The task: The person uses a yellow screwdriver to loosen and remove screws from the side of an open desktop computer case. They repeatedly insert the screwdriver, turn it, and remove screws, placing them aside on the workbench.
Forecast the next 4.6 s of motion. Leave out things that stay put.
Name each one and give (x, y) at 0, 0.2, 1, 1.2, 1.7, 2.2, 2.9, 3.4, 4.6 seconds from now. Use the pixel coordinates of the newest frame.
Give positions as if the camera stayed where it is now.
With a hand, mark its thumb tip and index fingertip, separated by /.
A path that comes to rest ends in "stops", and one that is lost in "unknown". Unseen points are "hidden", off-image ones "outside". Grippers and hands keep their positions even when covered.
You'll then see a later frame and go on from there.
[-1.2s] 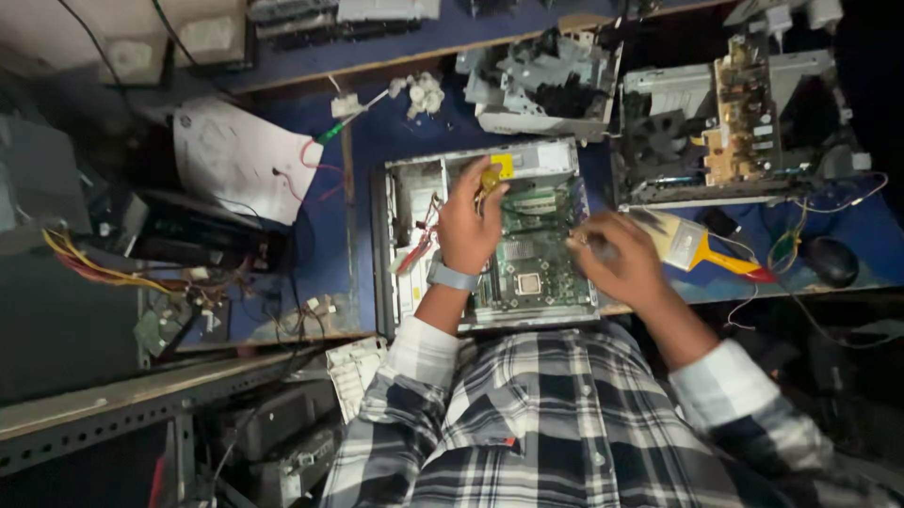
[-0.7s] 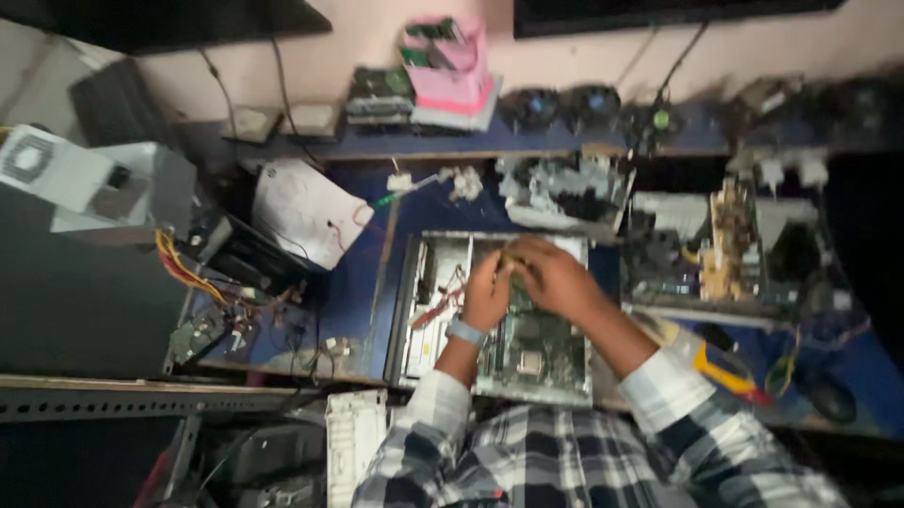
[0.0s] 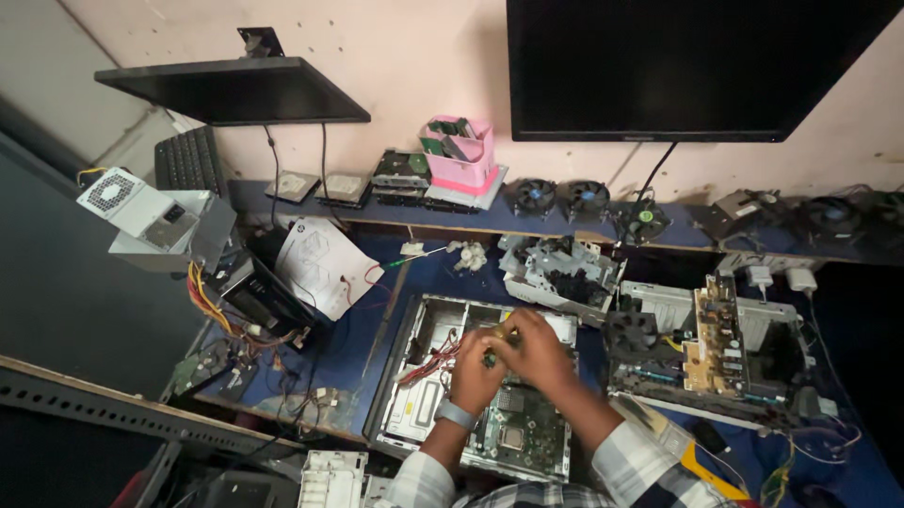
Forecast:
yellow screwdriver: (503, 336) (501, 337) (501, 328) (494, 334) (487, 326) (492, 325) (616, 485) outside (637, 498)
left hand: (502, 354)/(499, 336) (500, 349)/(496, 328) (498, 339)/(496, 323) (500, 339)/(498, 321) (485, 339)/(487, 332) (484, 341)/(489, 330) (587, 465)/(605, 458) (592, 484)/(595, 478) (556, 433)/(562, 429)
right hand: (488, 342)/(504, 331) (488, 344)/(503, 328) (485, 334)/(499, 321) (500, 335)/(483, 314) (484, 330)/(491, 317) (484, 328)/(493, 315) outside/(626, 486) outside outside

